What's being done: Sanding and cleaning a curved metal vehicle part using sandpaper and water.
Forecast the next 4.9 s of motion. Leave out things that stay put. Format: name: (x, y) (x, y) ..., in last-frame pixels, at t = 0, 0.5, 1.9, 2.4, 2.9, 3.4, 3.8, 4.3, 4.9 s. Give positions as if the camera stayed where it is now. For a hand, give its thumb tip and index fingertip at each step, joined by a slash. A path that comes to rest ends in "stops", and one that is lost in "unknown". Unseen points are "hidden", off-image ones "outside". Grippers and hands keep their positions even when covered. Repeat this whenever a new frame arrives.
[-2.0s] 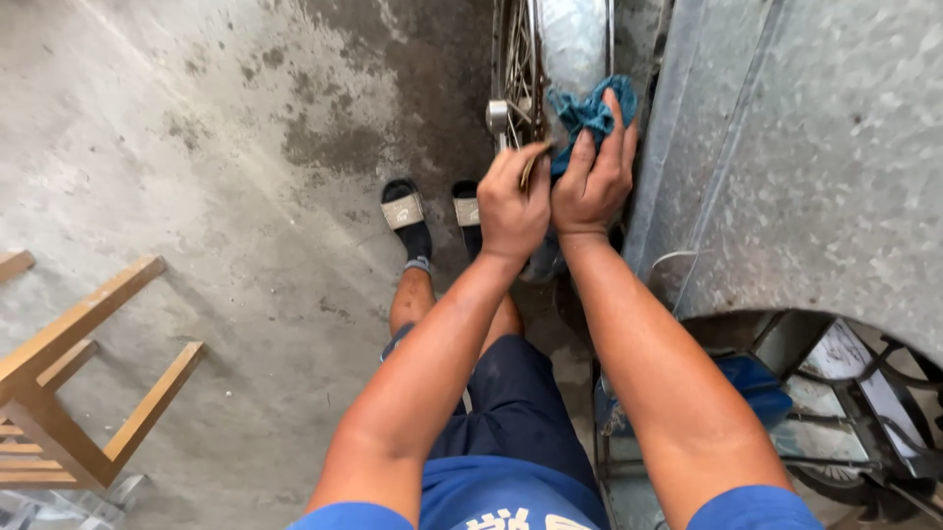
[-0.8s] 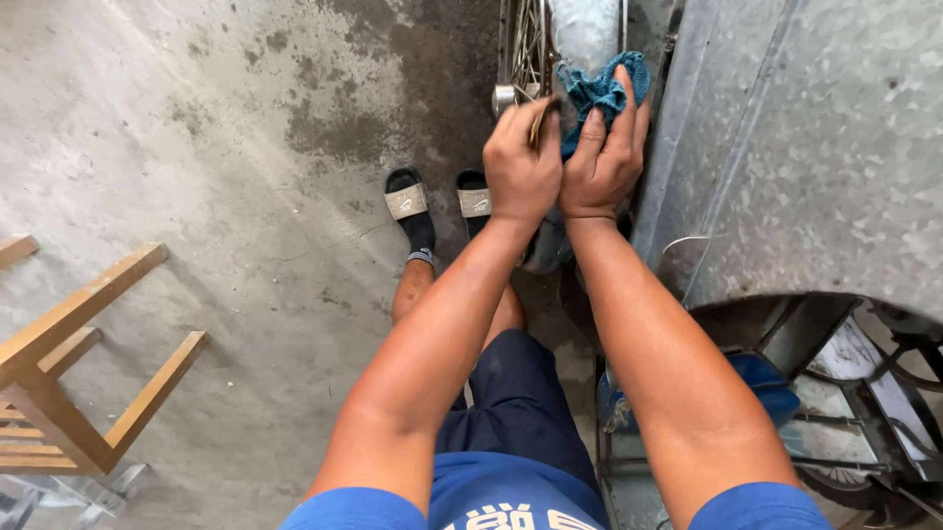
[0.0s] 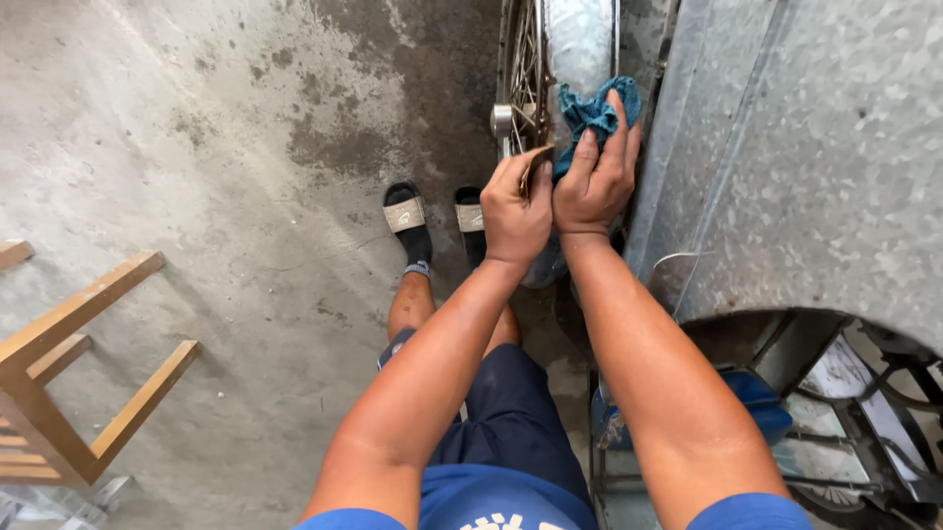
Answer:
blue cloth rag: (594, 110) (591, 118) (598, 117) (606, 113) (608, 117) (613, 120) (607, 113) (542, 169) (553, 172)
small folded sandpaper piece: (535, 166) (539, 135) (553, 135) (555, 151) (555, 168) (563, 137) (548, 183) (427, 198) (445, 169)
left hand: (547, 162)/(546, 147) (550, 130)/(549, 114) (557, 136)/(558, 119) (563, 149)/(567, 135) (561, 165)/(568, 148) (570, 137)/(573, 116) (557, 181)/(561, 166) (442, 202)/(441, 207) (456, 182)/(455, 158)
right hand: (592, 129)/(615, 92) (591, 138)/(613, 99) (598, 134)/(621, 96) (607, 133)/(631, 94) (605, 140)/(632, 102) (608, 139)/(635, 103) (597, 141)/(625, 95) (520, 198)/(542, 155) (544, 190)/(584, 148)

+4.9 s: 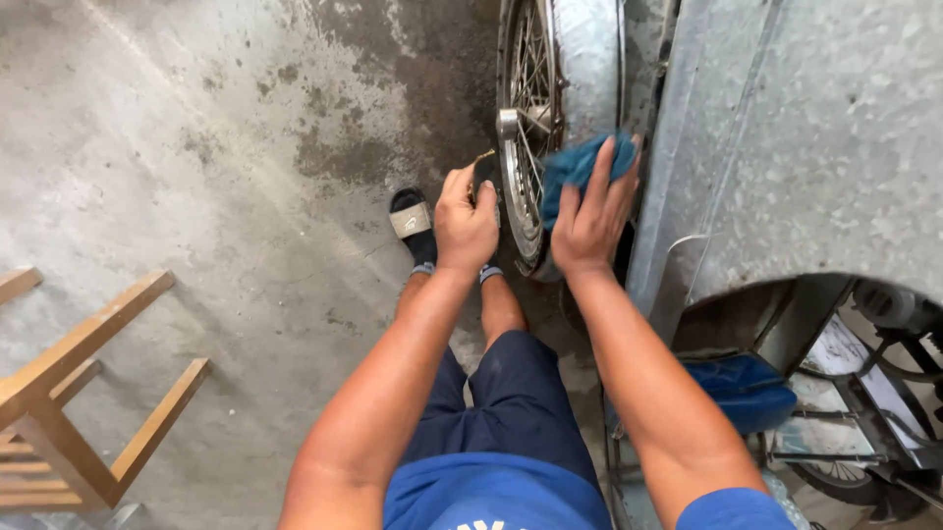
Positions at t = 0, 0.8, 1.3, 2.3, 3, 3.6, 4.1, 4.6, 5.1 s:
blue cloth rag: (581, 168) (576, 53) (574, 50) (578, 46) (586, 38) (583, 52) (582, 33) (581, 45) (584, 51)
small folded sandpaper piece: (477, 171) (536, 85) (529, 83) (512, 72) (526, 67) (525, 15) outside outside (522, 11)
left hand: (489, 182)/(486, 160) (545, 100)/(527, 69) (537, 96)/(527, 61) (523, 70)/(529, 72) (535, 73)/(531, 82) (535, 14)/(532, 31) outside outside (533, 10)/(531, 20)
right hand: (571, 185)/(612, 143) (595, 53)/(609, 28) (597, 51)/(612, 25) (596, 48)/(611, 17) (600, 47)/(618, 14) (596, 53)/(614, 22) stops

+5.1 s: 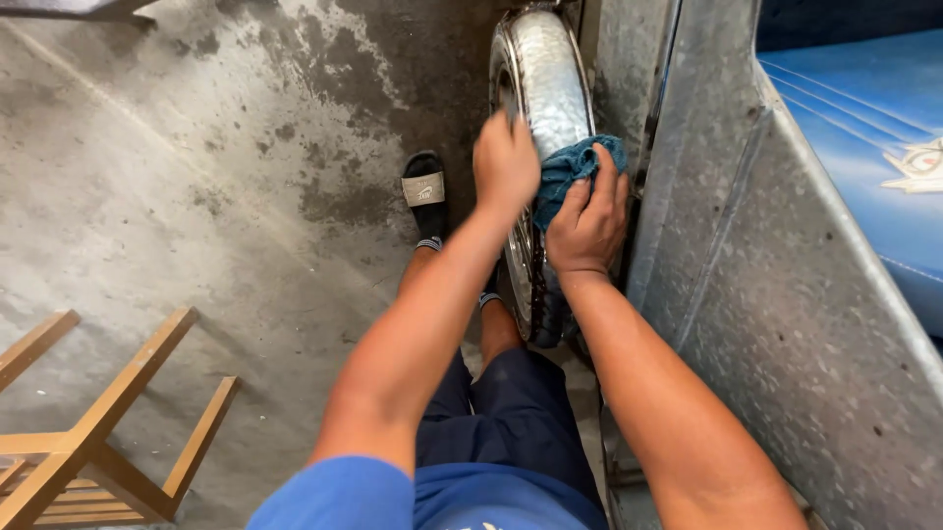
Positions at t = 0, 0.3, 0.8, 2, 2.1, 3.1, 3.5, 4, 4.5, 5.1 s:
blue cloth rag: (572, 166) (563, 168) (522, 181) (564, 143) (562, 143) (566, 131) (565, 127) (564, 124) (559, 125) (558, 138)
small folded sandpaper piece: (510, 115) (514, 250) (455, 254) (537, 185) (526, 98) (517, 22) (517, 35) (512, 18) outside (520, 100)
left hand: (520, 116)/(520, 119) (521, 257)/(518, 255) (451, 255)/(453, 254) (528, 200)/(525, 163) (521, 117)/(520, 84) (519, 29)/(520, 16) (520, 44)/(517, 27) (519, 32)/(506, 7) (508, 11)/outside (518, 120)/(510, 86)
right hand: (585, 173)/(602, 137) (578, 178)/(592, 144) (517, 222)/(506, 179) (565, 157)/(588, 118) (567, 162)/(587, 124) (568, 159)/(584, 112) (567, 155)/(584, 108) (565, 151)/(583, 105) (563, 152)/(579, 105) (560, 162)/(575, 118)

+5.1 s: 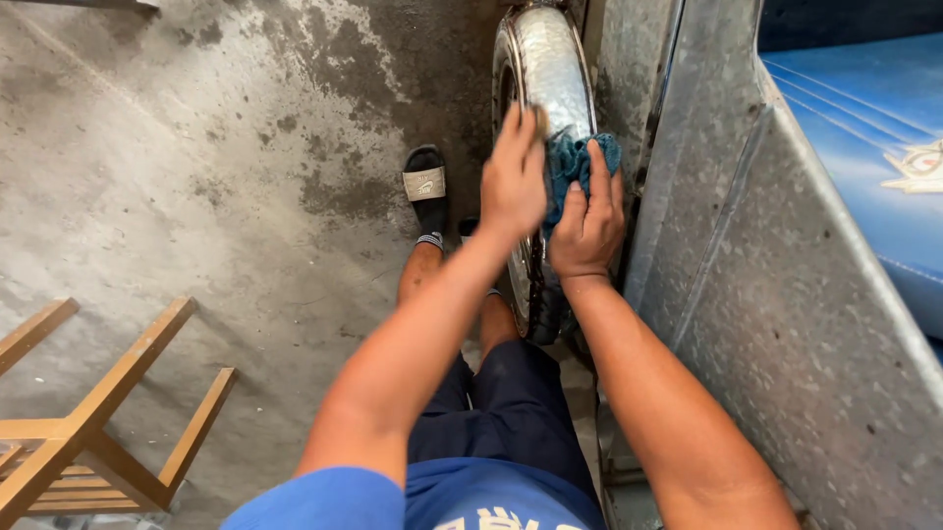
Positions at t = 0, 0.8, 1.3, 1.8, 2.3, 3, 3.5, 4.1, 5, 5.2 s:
blue cloth rag: (575, 162) (528, 231) (532, 50) (542, 265) (592, 397) (36, 448) outside outside outside outside
small folded sandpaper piece: (538, 122) (448, 242) (409, 260) (466, 307) (481, 475) outside outside hidden hidden hidden
left hand: (536, 143)/(528, 109) (450, 264)/(456, 235) (408, 281)/(415, 254) (464, 332)/(477, 306) (481, 491)/(498, 471) outside outside outside outside outside
right hand: (576, 186)/(592, 143) (512, 262)/(509, 218) (531, 94)/(516, 50) (536, 296)/(534, 255) (602, 403)/(594, 367) (59, 464)/outside outside outside outside outside

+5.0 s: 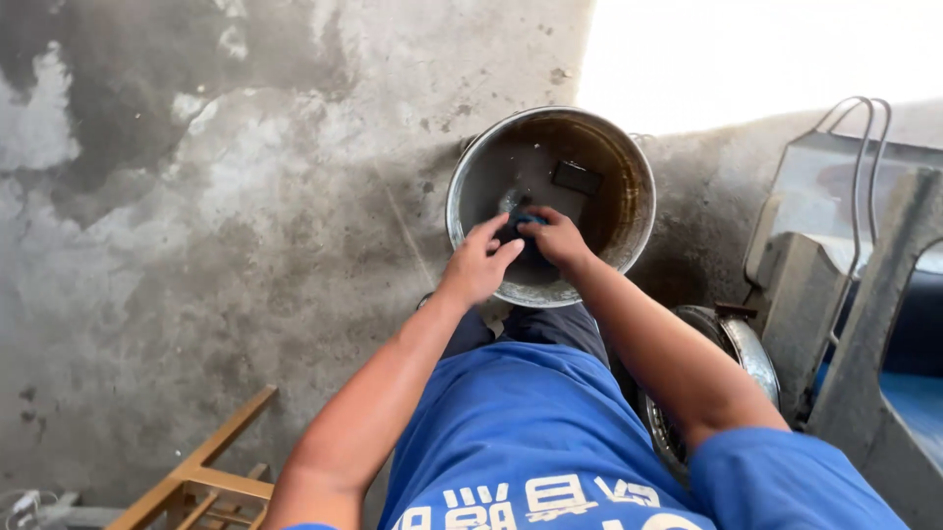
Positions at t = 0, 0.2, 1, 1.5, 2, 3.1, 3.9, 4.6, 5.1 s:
blue cloth rag: (528, 224) (518, 218) (512, 226) (515, 210) (523, 225) (526, 236) (522, 199) (530, 238) (532, 231)
dark wet sandpaper sheets: hidden hidden hidden hidden (574, 193) (540, 214) (565, 215) (593, 215) (581, 232)
left hand: (519, 242)/(507, 215) (524, 238)/(518, 200) (514, 248)/(509, 224) (516, 246)/(512, 222) (524, 251)/(518, 228) (522, 255)/(515, 233) (523, 232)/(516, 195) (527, 254)/(527, 213) (548, 239)/(542, 223)
right hand: (522, 226)/(521, 214) (541, 210)/(542, 187) (516, 235)/(523, 210) (512, 228)/(514, 209) (585, 214)/(578, 189) (536, 189)/(543, 184) (516, 218)/(522, 213) (589, 227)/(585, 210) (598, 262)/(577, 234)

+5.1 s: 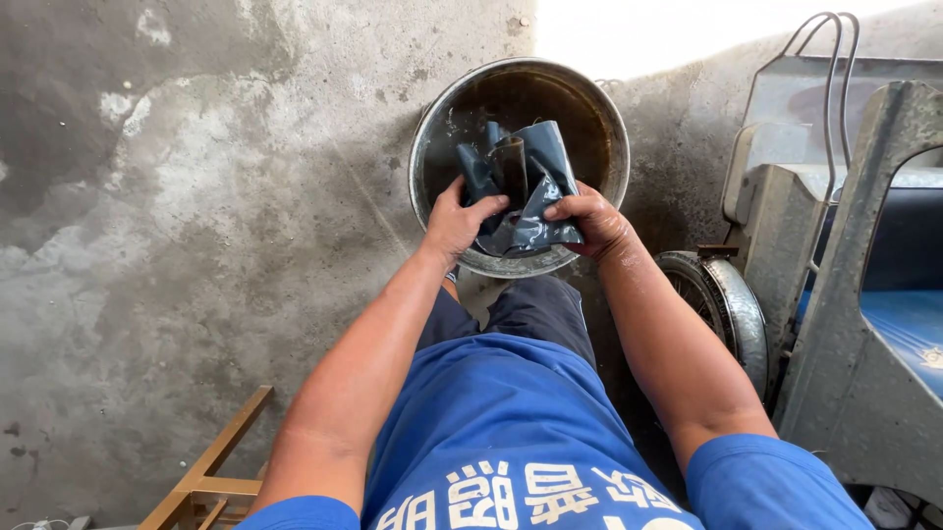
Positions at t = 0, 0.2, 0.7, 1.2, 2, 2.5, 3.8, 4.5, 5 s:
blue cloth rag: (482, 190) (482, 187) (481, 178) (473, 195) (460, 224) (458, 231) (473, 234) (474, 249) (488, 262)
dark wet sandpaper sheets: (533, 184) (565, 182) (534, 187) (544, 165) hidden hidden hidden hidden hidden
gray and tan sandpaper sheet: hidden hidden (499, 165) (470, 193) (500, 206) (496, 224) (514, 204) (516, 199) (521, 191)
left hand: (500, 196)/(493, 180) (498, 197)/(470, 179) (530, 184)/(477, 159) (460, 177)/(457, 179) (485, 203)/(484, 202) (488, 218)/(477, 214) (500, 208)/(496, 212) (488, 206)/(495, 209) (494, 213)/(501, 209)
right hand: (554, 213)/(530, 187) (575, 199)/(540, 167) (544, 220)/(526, 199) (533, 190)/(554, 160) (519, 197)/(523, 166) (505, 225)/(519, 202) (540, 221)/(531, 181) (560, 220)/(541, 180) (565, 203)/(558, 167)

